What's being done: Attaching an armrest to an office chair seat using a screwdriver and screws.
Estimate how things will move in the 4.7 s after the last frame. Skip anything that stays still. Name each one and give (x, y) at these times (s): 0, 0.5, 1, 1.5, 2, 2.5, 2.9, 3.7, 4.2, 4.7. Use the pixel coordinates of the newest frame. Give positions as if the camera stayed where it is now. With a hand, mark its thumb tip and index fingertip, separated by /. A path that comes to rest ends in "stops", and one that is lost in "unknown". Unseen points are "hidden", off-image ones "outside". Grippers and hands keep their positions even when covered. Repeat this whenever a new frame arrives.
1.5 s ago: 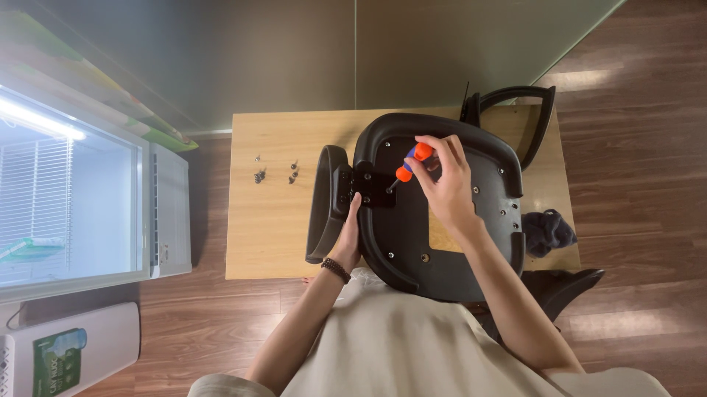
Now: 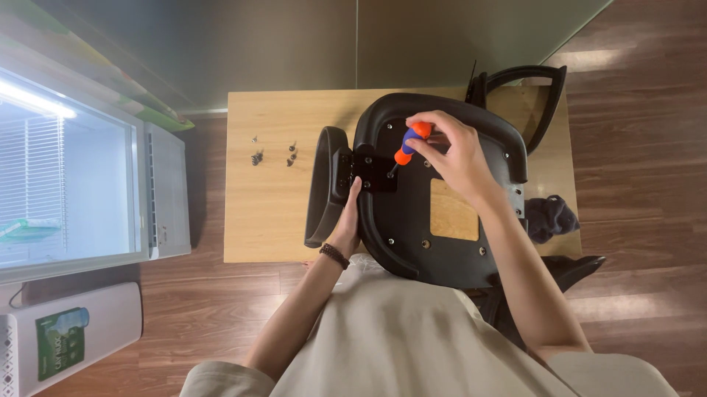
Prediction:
orange and blue screwdriver: (409, 147) (400, 148) (401, 152) (408, 161) (407, 152) (432, 155) (504, 184) (533, 211) (541, 180) (558, 157)
left hand: (357, 180)/(375, 187) (355, 182)/(376, 187) (358, 179)/(380, 186) (357, 180)/(379, 185) (356, 178)/(377, 183) (360, 178)/(382, 181) (361, 176)/(383, 180) (373, 206)/(356, 207) (338, 217)/(340, 222) (352, 175)/(325, 161)
right hand: (409, 143)/(410, 121) (405, 148)/(402, 117) (400, 159)/(401, 131) (405, 171)/(414, 143) (397, 160)/(411, 133) (422, 166)/(438, 138) (523, 150)/(509, 149) (511, 189)/(518, 199) (523, 168)/(524, 169) (535, 150)/(532, 144)

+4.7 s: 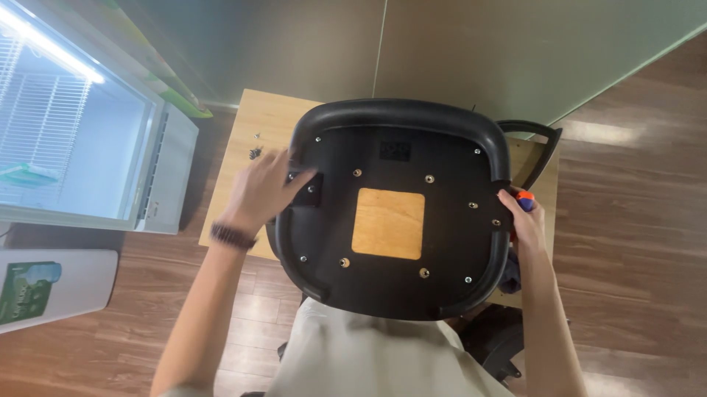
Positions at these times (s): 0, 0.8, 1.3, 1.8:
orange and blue screwdriver: (524, 206) (538, 242) hidden hidden
black chair seat with attached armrest: (392, 208) (398, 227) (391, 225) (402, 231)
left hand: (313, 175)/(292, 157) (443, 151)/(427, 133) (425, 149)/(420, 126) (436, 152)/(421, 123)
right hand: (502, 194)/(503, 189) (523, 222)/(515, 218) (603, 331)/(599, 323) (624, 373)/(614, 348)

